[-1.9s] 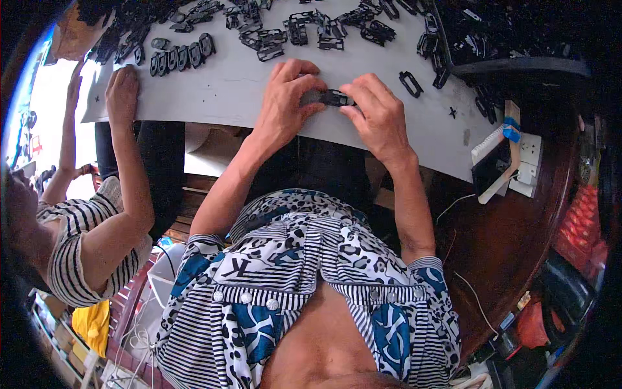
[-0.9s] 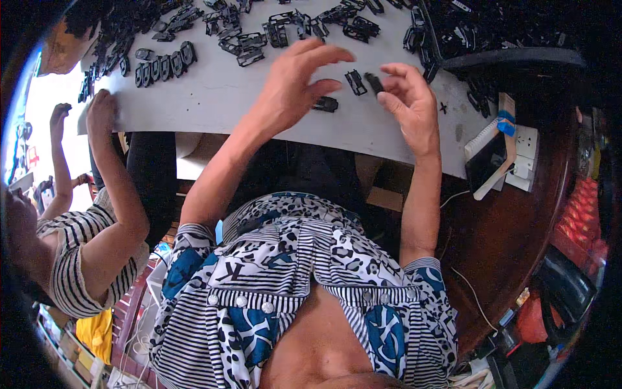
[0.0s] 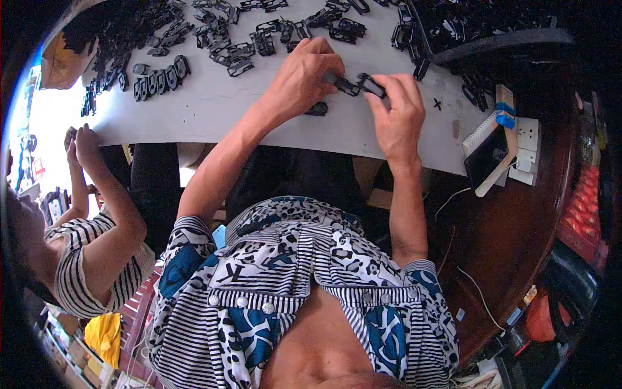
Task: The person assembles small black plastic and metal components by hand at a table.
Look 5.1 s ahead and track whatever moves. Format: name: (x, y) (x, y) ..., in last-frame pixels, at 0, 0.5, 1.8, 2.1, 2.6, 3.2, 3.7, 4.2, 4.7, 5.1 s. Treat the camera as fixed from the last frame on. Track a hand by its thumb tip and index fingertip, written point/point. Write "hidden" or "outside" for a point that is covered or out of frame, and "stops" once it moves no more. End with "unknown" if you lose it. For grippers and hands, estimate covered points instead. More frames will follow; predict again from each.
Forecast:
black plastic oval frame: (372, 87) (343, 85) (317, 96) stops
black plastic oval frame: hidden hidden (418, 70) (409, 71) (398, 79) (340, 68) (330, 68) (322, 79) stops
dark metal insert: hidden hidden hidden hidden hidden (340, 40) (340, 40) (340, 40) (346, 27) (358, 33)
left hand: (330, 89)/(341, 71) (329, 89)/(339, 70) (317, 51)/(327, 40) (339, 80)/(349, 63) (333, 78)/(342, 61) (319, 73)/(327, 55) (316, 75)/(325, 57) (317, 63)/(323, 44) (335, 35)/(338, 20) (340, 39)/(346, 30)
right hand: (367, 96)/(378, 80) (356, 94)/(355, 85) (414, 71)/(416, 62) (410, 91)/(405, 79) (393, 86)/(407, 73) (346, 81)/(349, 61) (339, 80)/(341, 66) (338, 81)/(343, 73) (348, 38)/(358, 24) (343, 40)/(355, 23)

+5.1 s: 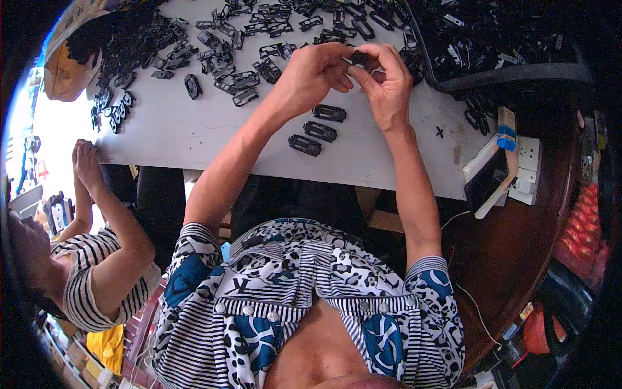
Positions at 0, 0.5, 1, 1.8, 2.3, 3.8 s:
dark metal insert: (363, 60) (352, 60) (346, 65) (325, 72) (335, 88) (341, 95)
black plastic oval frame: hidden hidden hidden hidden (404, 80) (352, 98)
left hand: (344, 67)/(350, 57) (346, 66)/(339, 60) (335, 63)/(338, 58) (321, 78)/(329, 62) (332, 96)/(342, 84) (334, 103)/(339, 83)
right hand: (348, 68)/(359, 50) (352, 67)/(357, 53) (338, 75)/(346, 60) (369, 75)/(375, 61) (408, 95)/(411, 82) (353, 109)/(354, 88)

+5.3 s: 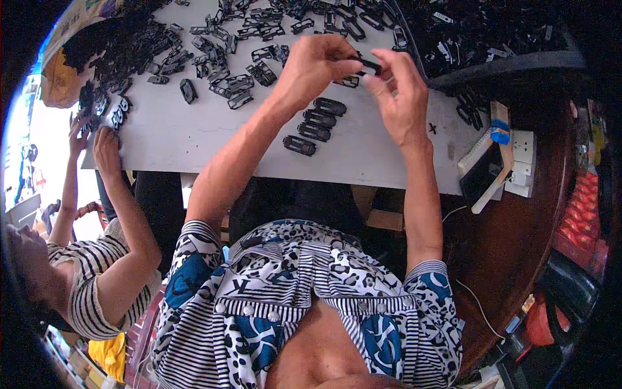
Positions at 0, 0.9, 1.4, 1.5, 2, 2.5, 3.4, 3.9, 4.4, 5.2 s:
black plastic oval frame: (366, 66) (348, 80) (344, 97) stops
dark metal insert: hidden (350, 55) (350, 55) (352, 56) (354, 39) (333, 46) (348, 73) (348, 74) (347, 72) (342, 72)
black plastic oval frame: hidden hidden hidden hidden hidden hidden (377, 49) (380, 49) (386, 55) (347, 73)
left hand: (358, 69)/(353, 60) (333, 85)/(340, 66) (337, 63)/(345, 49) (338, 59)/(348, 47) (353, 51)/(351, 42) (336, 63)/(340, 40) (342, 79)/(347, 62) (341, 79)/(346, 63) (337, 78)/(342, 61) (336, 77)/(342, 61)
right hand: (363, 75)/(374, 55) (357, 91)/(356, 73) (367, 75)/(367, 68) (371, 66)/(371, 52) (353, 48)/(354, 33) (348, 51)/(343, 39) (383, 60)/(376, 48) (380, 55)/(391, 52) (385, 63)/(393, 49) (361, 78)/(357, 75)

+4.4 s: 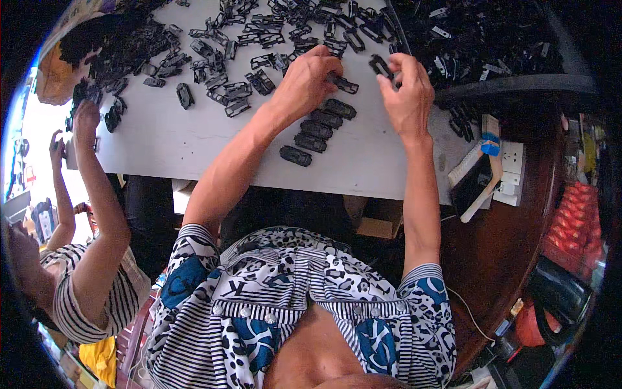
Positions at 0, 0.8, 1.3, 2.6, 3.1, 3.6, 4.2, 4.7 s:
dark metal insert: (343, 84) (339, 83) (351, 98) stops
black plastic oval frame: (382, 68) (343, 84) hidden hidden hidden hidden hidden hidden
black plastic oval frame: hidden (382, 68) (376, 65) (363, 74) (362, 77) (365, 93) stops
dark metal insert: hidden hidden hidden hidden hidden (313, 69) (357, 54) (363, 68)
left hand: (333, 89)/(339, 72) (331, 88)/(339, 72) (332, 56)/(342, 45) (345, 79)/(353, 62) (344, 80)/(352, 63) (301, 60)/(317, 53) (353, 65)/(357, 48) (360, 75)/(363, 60)
right hand: (381, 75)/(389, 62) (356, 89)/(353, 86) (376, 70)/(379, 60) (364, 86)/(367, 69) (366, 89)/(369, 80) (394, 92)/(395, 76) (398, 83)/(398, 78) (388, 79)/(390, 66)

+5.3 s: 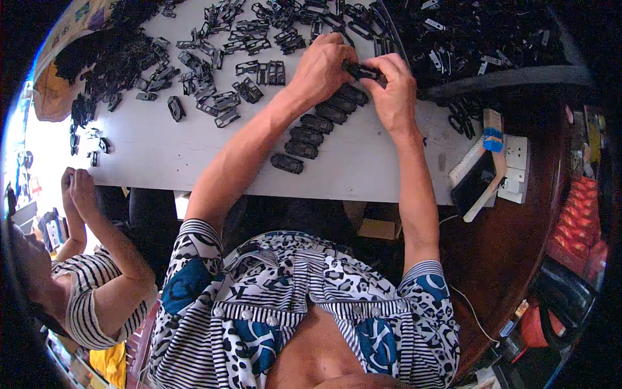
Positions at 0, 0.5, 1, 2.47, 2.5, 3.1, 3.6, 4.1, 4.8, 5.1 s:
black plastic oval frame: (301, 150) (301, 150) (301, 150) (301, 150) (301, 150) (301, 150) (301, 150) (286, 151) hidden hidden
black plastic oval frame: (306, 136) (306, 136) (306, 136) (306, 136) (306, 136) (306, 136) (306, 136) (296, 146) hidden hidden
dark metal insert: (317, 124) (317, 124) (317, 124) (317, 124) (317, 124) (317, 124) (317, 124) (301, 134) hidden hidden
black plastic oval frame: (331, 113) (331, 113) (331, 113) (331, 113) (331, 113) (331, 113) (331, 113) (299, 119) hidden hidden
dark metal insert: (341, 103) (341, 103) (341, 103) (341, 103) (341, 103) (341, 103) (341, 103) (320, 116) (294, 119) (265, 132)
black plastic oval frame: (354, 94) (354, 94) (354, 94) (354, 94) (354, 94) (354, 94) (354, 94) (331, 108) (314, 120) (284, 134)
black plastic oval frame: (366, 72) (361, 75) (364, 86) (362, 86) (362, 86) (362, 86) (360, 81) (350, 100) (340, 100) hidden
black plastic oval frame: hidden hidden (382, 50) (361, 58) (360, 58) (356, 58) (364, 69) (364, 80) (350, 89) (326, 104)
left hand: (348, 76)/(354, 59) (342, 77)/(352, 59) (329, 47)/(344, 38) (343, 62)/(350, 46) (344, 63)/(350, 46) (347, 60)/(355, 44) (292, 169)/(296, 146) (287, 169)/(292, 148) (295, 162)/(301, 121) (266, 166)/(272, 130)
right hand: (361, 82)/(366, 64) (361, 83)/(367, 71) (367, 92)/(370, 81) (367, 67)/(368, 50) (367, 67)/(367, 50) (374, 57)/(367, 53) (366, 86)/(373, 69) (358, 91)/(373, 79) (340, 103)/(363, 86) (312, 115)/(341, 99)

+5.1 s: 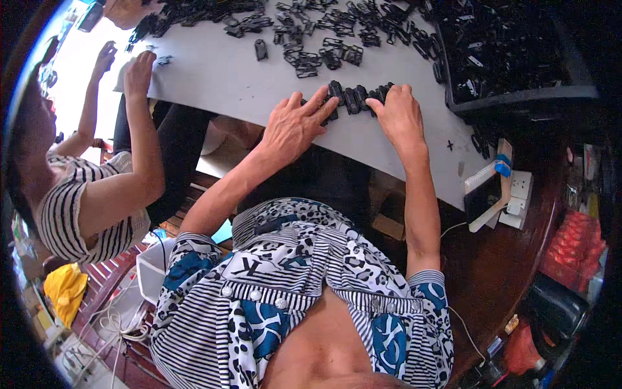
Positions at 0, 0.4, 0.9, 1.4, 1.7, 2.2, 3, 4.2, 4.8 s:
dark metal insert: (336, 93) (284, 81) hidden hidden hidden hidden hidden hidden hidden
black plastic oval frame: (351, 100) (293, 92) hidden hidden hidden hidden hidden hidden hidden
left hand: (318, 129)/(337, 98) (256, 109)/(277, 83) (220, 85)/(233, 63) (244, 93)/(231, 60) (236, 86)/(233, 59) (209, 67)/(206, 44) (246, 72)/(250, 50) (295, 90)/(304, 75) (294, 92)/(303, 76)
right hand: (369, 100)/(393, 96) (312, 95)/(340, 91) (260, 84)/(280, 80) (257, 114)/(261, 80) (238, 113)/(240, 74) (209, 96)/(211, 57) (312, 55)/(311, 45) (412, 44)/(420, 43) (423, 49)/(428, 49)

